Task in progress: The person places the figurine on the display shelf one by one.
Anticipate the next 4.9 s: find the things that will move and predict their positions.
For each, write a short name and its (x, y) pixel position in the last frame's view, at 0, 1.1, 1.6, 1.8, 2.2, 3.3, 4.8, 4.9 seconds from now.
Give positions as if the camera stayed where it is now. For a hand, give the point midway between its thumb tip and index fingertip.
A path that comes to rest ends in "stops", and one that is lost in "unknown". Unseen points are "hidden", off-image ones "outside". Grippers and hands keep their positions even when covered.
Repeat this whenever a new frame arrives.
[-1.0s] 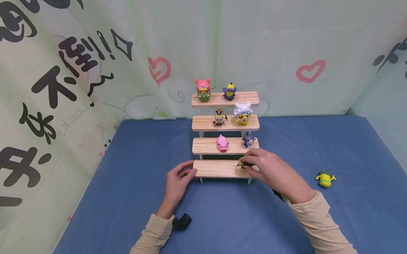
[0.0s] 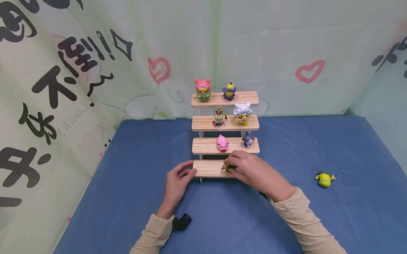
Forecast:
right hand: (231, 167) (224, 167) (224, 164) (225, 163) (231, 163) (254, 165) (287, 170) (290, 170)

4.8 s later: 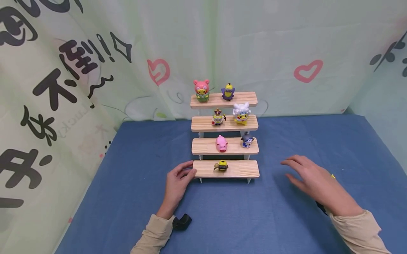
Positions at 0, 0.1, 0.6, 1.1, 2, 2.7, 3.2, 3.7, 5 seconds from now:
yellow and green minion figurine: (323, 178) (323, 178) (323, 178) (323, 178) (323, 178) (323, 178) (323, 178) (324, 176) (310, 167)
right hand: (286, 170) (289, 170) (299, 170) (308, 172) (317, 176) (319, 179) (319, 180) (319, 178) (308, 169)

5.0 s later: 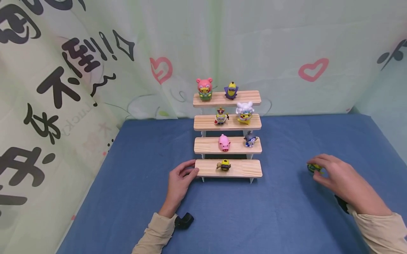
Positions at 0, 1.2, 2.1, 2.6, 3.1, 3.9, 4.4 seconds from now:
yellow and green minion figurine: (314, 168) (287, 165) (272, 161) (264, 161) (256, 163) (248, 166) (247, 166)
right hand: (311, 169) (286, 167) (272, 164) (265, 163) (259, 164) (251, 166) (250, 165)

